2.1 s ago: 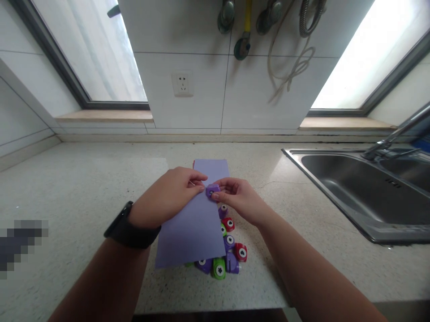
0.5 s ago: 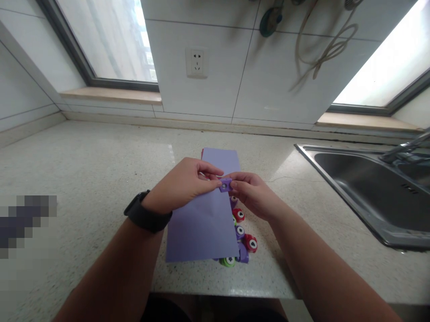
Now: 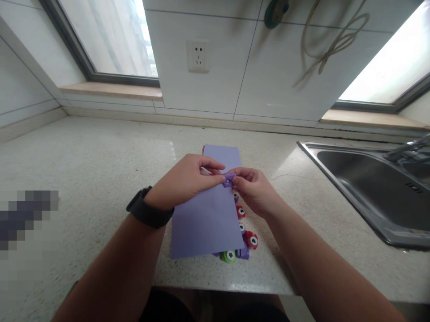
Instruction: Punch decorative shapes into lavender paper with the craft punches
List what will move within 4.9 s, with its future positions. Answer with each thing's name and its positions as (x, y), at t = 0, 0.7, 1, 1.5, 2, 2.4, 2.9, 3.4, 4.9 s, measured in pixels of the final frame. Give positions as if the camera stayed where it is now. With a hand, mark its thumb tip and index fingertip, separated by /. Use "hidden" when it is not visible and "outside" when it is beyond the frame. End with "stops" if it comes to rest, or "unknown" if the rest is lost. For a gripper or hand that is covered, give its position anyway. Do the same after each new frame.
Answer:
lavender paper sheet: (206, 220) (206, 222) (208, 220) (194, 251) (194, 251) (194, 251) (194, 251) (189, 249) (250, 157)
purple craft punch: (228, 181) (227, 180) (227, 177) (229, 175) (229, 172) (231, 167) (213, 151) (206, 149) (218, 171)
left hand: (228, 177)/(226, 170) (228, 180)/(230, 177) (227, 177)/(228, 174) (227, 174)/(226, 172) (228, 178)/(229, 171) (230, 179)/(231, 162) (219, 164)/(205, 149) (212, 161)/(207, 139) (224, 163)/(221, 173)
right hand: (228, 179)/(225, 178) (228, 179)/(225, 179) (232, 176)/(223, 176) (232, 172)/(224, 174) (235, 171)/(225, 169) (233, 178)/(233, 171) (233, 212)/(227, 208) (170, 294)/(177, 290) (274, 151)/(272, 148)

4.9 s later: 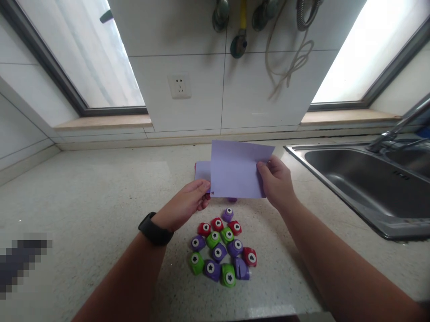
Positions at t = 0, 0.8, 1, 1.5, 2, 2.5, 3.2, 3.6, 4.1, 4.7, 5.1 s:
purple craft punch: (207, 190) (209, 187) (210, 188) (209, 188) (212, 189) (214, 192) (214, 194) (215, 196) (214, 194) (214, 192) (207, 187)
left hand: (212, 182)/(211, 191) (210, 182)/(211, 189) (211, 183)/(211, 190) (210, 182)/(212, 190) (215, 185)/(214, 194) (217, 188)/(216, 197) (218, 190)/(217, 203) (219, 193)/(217, 203) (221, 191)/(218, 198) (219, 190)/(219, 192) (212, 183)/(214, 187)
right hand: (258, 163)/(256, 160) (262, 161)/(260, 158) (261, 161)/(259, 158) (261, 161)/(259, 158) (262, 161)/(260, 158) (264, 162)/(263, 159) (262, 163)/(261, 160) (261, 163)/(259, 161) (260, 164)/(259, 162) (257, 165)/(257, 162) (250, 171)/(254, 163)

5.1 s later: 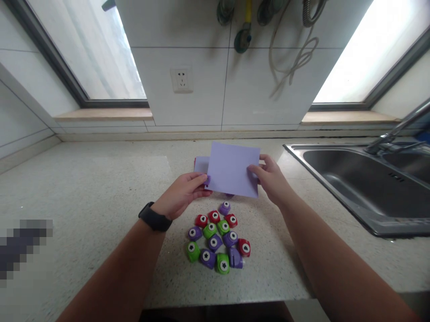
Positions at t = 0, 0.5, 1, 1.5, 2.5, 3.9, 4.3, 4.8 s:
lavender paper sheet: (233, 169) (222, 178) (246, 215) (250, 222) (235, 199) (220, 219) stops
purple craft punch: (206, 181) (205, 177) (221, 184) (220, 177) (234, 170) (229, 173) (224, 178) (226, 178)
left hand: (211, 177)/(213, 180) (212, 179)/(213, 173) (230, 191)/(235, 184) (230, 195)/(238, 180) (219, 173)/(213, 162) (218, 189)/(220, 190) stops
right hand: (248, 166)/(253, 159) (251, 164)/(257, 149) (221, 176)/(213, 170) (224, 175)/(222, 175) (236, 168)/(232, 166) (232, 171)/(229, 166) (228, 178)/(225, 172) (228, 179)/(224, 171)

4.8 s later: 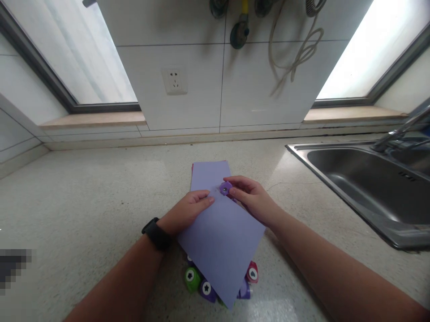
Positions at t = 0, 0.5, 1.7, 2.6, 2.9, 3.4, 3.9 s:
lavender paper sheet: (221, 240) (221, 240) (221, 243) (222, 244) (220, 244) (219, 252) (223, 258)
purple craft punch: (226, 189) (224, 189) (220, 193) (218, 194) (217, 195) (220, 198) (221, 198)
left hand: (218, 199)/(218, 205) (219, 199)/(218, 206) (220, 198)/(218, 207) (223, 202)/(219, 195) (221, 200)/(220, 193) (222, 205)/(221, 194) (225, 209)/(223, 196)
right hand: (228, 190)/(224, 181) (227, 191)/(223, 182) (223, 196)/(221, 192) (222, 195)/(219, 191) (222, 197)/(220, 189) (224, 200)/(221, 198) (225, 198)/(224, 200)

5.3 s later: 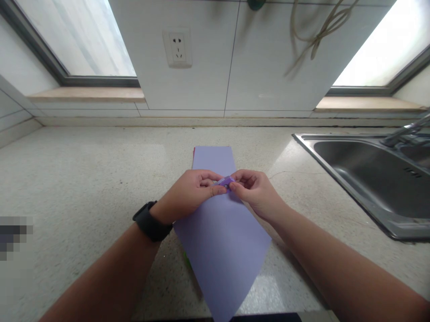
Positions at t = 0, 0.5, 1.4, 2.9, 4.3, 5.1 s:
lavender paper sheet: (221, 243) (219, 236) (219, 242) (220, 244) (218, 241) (219, 228)
purple craft punch: (226, 183) (230, 184) (235, 191) (236, 192) (231, 184) (241, 165)
left hand: (227, 189)/(227, 185) (230, 191)/(229, 183) (232, 200)/(229, 191) (230, 198)/(234, 193) (227, 194)/(227, 179) (220, 185)/(218, 174)
right hand: (226, 184)/(228, 186) (230, 191)/(230, 184) (240, 202)/(236, 188) (238, 203)/(235, 192) (235, 196)/(232, 181) (244, 172)/(243, 161)

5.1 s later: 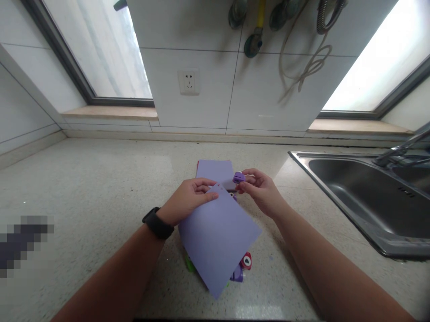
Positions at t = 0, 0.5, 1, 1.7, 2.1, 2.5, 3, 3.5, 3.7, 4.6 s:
lavender paper sheet: (218, 233) (224, 224) (227, 211) (224, 196) (221, 196) (214, 191) (207, 187) (197, 180) (191, 174) (191, 175)
purple craft punch: (239, 178) (239, 176) (245, 172) hidden hidden hidden hidden hidden (220, 202) (220, 202)
left hand: (220, 195)/(218, 185) (217, 188)/(214, 183) (212, 180)/(208, 179) (204, 175)/(197, 177) (203, 175)/(196, 176) (198, 172)/(190, 173) (193, 170)/(186, 171) (181, 166)/(176, 167) (175, 163)/(170, 164) (174, 163)/(170, 164)
right hand: (240, 184)/(240, 175) (240, 183)/(241, 173) (245, 177)/(249, 169) (223, 207)/(223, 206) (221, 210)/(217, 207) (226, 203)/(220, 196) (273, 250)/(273, 228) (262, 244)/(261, 223) (253, 223)/(260, 211) (244, 191)/(239, 191)

